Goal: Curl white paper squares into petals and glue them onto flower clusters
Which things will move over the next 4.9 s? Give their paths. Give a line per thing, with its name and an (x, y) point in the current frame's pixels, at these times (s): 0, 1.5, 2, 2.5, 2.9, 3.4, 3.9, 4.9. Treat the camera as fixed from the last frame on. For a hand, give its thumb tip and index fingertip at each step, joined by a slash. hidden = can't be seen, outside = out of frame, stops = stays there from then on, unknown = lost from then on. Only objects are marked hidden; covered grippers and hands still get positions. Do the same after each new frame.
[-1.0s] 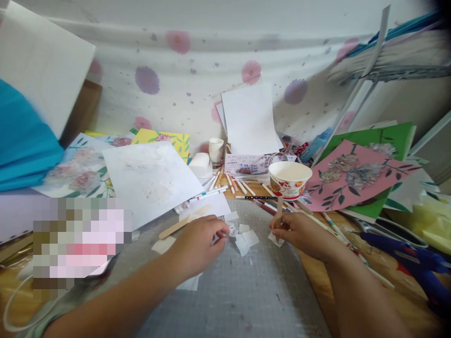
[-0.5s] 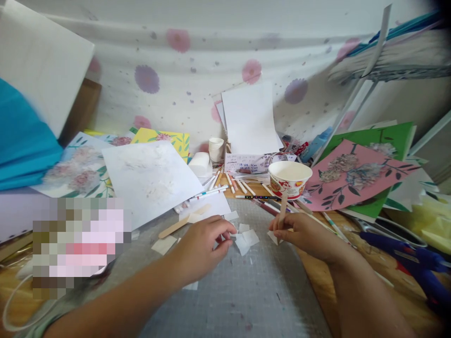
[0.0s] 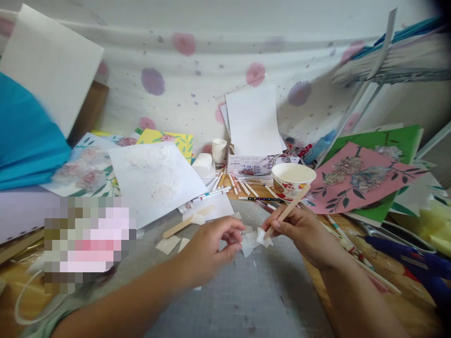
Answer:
wooden craft stick: (288, 210) (280, 211) (279, 217) (279, 217) (280, 217) (283, 214) (272, 211) (282, 210)
white paper square: (261, 236) (241, 241) (242, 238) (241, 237) (241, 237) (244, 240) (238, 236) (241, 240)
left hand: (238, 245)/(246, 234) (242, 234)/(235, 243) (245, 240)/(239, 244) (245, 244)/(239, 243) (245, 238)/(238, 243) (244, 239)/(237, 243) (240, 235)/(233, 240) (240, 237)/(235, 242)
right hand: (269, 221)/(267, 227) (258, 222)/(260, 225) (256, 227)/(253, 230) (257, 228)/(253, 231) (257, 226)/(253, 229) (262, 220)/(260, 225) (254, 222)/(253, 224) (260, 217)/(258, 221)

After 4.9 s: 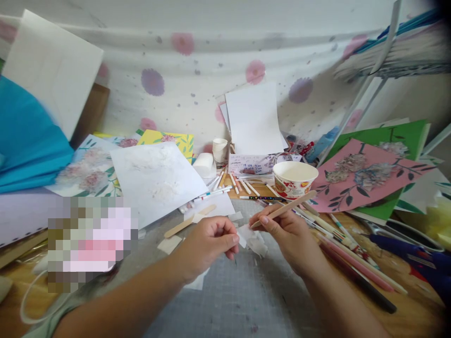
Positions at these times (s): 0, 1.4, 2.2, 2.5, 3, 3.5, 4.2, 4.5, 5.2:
wooden craft stick: (283, 209) (281, 215) (288, 221) (290, 223) (294, 224) (295, 223) (295, 222) (296, 219) (292, 217)
left hand: (241, 236)/(236, 242) (206, 255)/(209, 262) (244, 251)/(237, 246) (245, 254)/(238, 243) (246, 250)/(238, 243) (246, 253)/(238, 242) (239, 233)/(237, 243) (240, 234)/(238, 242) (238, 235)/(239, 233)
right hand: (260, 216)/(259, 221) (259, 225)/(256, 230) (268, 230)/(264, 233) (266, 237)/(262, 237) (265, 235)/(261, 236) (267, 233)/(263, 233) (267, 231)/(264, 233) (268, 226)/(265, 226) (263, 225)/(260, 228)

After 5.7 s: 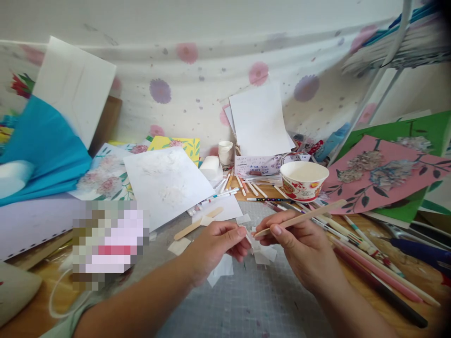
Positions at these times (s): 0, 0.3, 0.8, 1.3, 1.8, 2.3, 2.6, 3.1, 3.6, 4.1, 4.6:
wooden craft stick: (300, 219) (297, 219) (295, 221) (295, 209) (294, 208) (288, 216) (295, 210) (298, 205) (291, 218) stops
white paper square: (251, 240) (249, 239) (248, 244) (249, 236) (242, 239) (250, 244) (247, 235) (242, 229) (246, 237) stops
left hand: (250, 229)/(249, 247) (251, 234)/(244, 247) (251, 233)/(245, 245) (245, 232)/(238, 240) (244, 232)/(240, 242) (253, 234)/(246, 247) (248, 237)/(240, 244) (240, 230)/(230, 236) (248, 230)/(240, 241) (248, 231)/(242, 243) (251, 235)/(244, 243)
right hand: (271, 227)/(268, 229) (270, 227)/(265, 230) (268, 231)/(263, 233) (270, 213)/(270, 219) (270, 213)/(272, 219) (267, 221)/(266, 225) (274, 215)/(274, 219) (274, 209)/(277, 215) (269, 225)/(266, 229) (258, 231)/(254, 232) (263, 226)/(259, 230)

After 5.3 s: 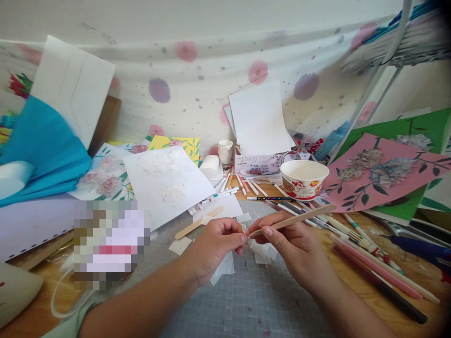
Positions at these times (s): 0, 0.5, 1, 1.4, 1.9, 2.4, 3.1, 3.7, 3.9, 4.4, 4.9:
wooden craft stick: (292, 221) (295, 221) (296, 210) (286, 208) (292, 207) (287, 213) (269, 223) (300, 223) (311, 227) (311, 232) (312, 232)
white paper square: (247, 237) (249, 235) (247, 231) (239, 227) hidden hidden hidden hidden hidden hidden hidden
white paper square: hidden hidden hidden hidden hidden (222, 258) (232, 247) (244, 243) stops
left hand: (252, 237)/(245, 241) (253, 238)/(246, 241) (247, 246)/(242, 246) (237, 242)/(235, 243) (224, 245)/(226, 243) (225, 255)/(223, 255) (229, 260)/(225, 245) (251, 243)/(245, 247) (251, 241)/(246, 247) (249, 234)/(247, 244) (248, 230)/(246, 245)
right hand: (263, 228)/(257, 231) (263, 226)/(258, 229) (271, 213)/(268, 218) (269, 216)/(268, 220) (272, 214)/(271, 216) (265, 223)/(263, 228) (248, 235)/(247, 241) (278, 229)/(275, 231) (281, 237)/(277, 235) (274, 239)/(269, 238) (273, 240)/(267, 239)

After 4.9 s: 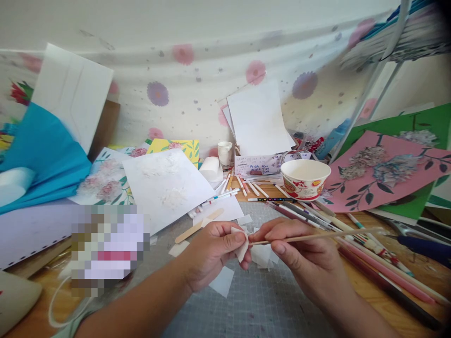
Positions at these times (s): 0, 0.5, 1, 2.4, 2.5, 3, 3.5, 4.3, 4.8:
wooden craft stick: (314, 236) (313, 236) (318, 240) (315, 246) (314, 247) (317, 236) (301, 239) (311, 206) (296, 221)
white paper square: (241, 244) (241, 244) (241, 243) (242, 241) (243, 242) (244, 240) (246, 236) (242, 227) (251, 234)
left hand: (248, 233)/(246, 249) (248, 232)/(246, 248) (248, 233)/(245, 249) (250, 232)/(243, 246) (251, 232)/(243, 244) (246, 228)/(239, 230) (242, 240)/(245, 243) (236, 225)/(235, 229) (249, 240)/(245, 246)
right hand: (273, 244)/(267, 243) (271, 245)/(266, 245) (267, 243)/(261, 244) (267, 246)/(261, 248) (267, 247)/(260, 247) (269, 240)/(263, 241) (261, 240)/(253, 241) (280, 211)/(277, 214) (266, 227)/(262, 229)

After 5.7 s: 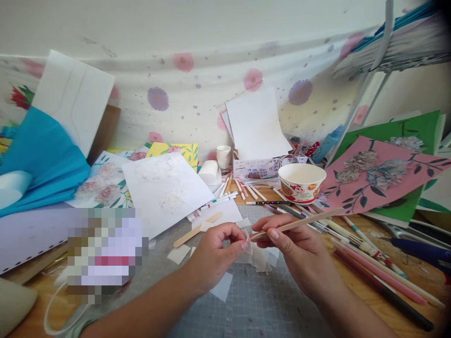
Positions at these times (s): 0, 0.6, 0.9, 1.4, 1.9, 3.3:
wooden craft stick: (297, 223) (310, 209) (303, 212) (296, 226) (306, 229) (304, 232)
white paper square: (248, 239) (241, 229) hidden hidden hidden hidden
left hand: (249, 242)/(244, 250) (238, 229)/(233, 236) (242, 239)/(243, 236) (252, 243)/(242, 247) (250, 244)/(247, 252) (251, 248)/(245, 254)
right hand: (268, 230)/(264, 232) (282, 211)/(279, 215) (277, 215)/(274, 219) (269, 235)/(264, 237) (276, 241)/(270, 241) (273, 242)/(265, 243)

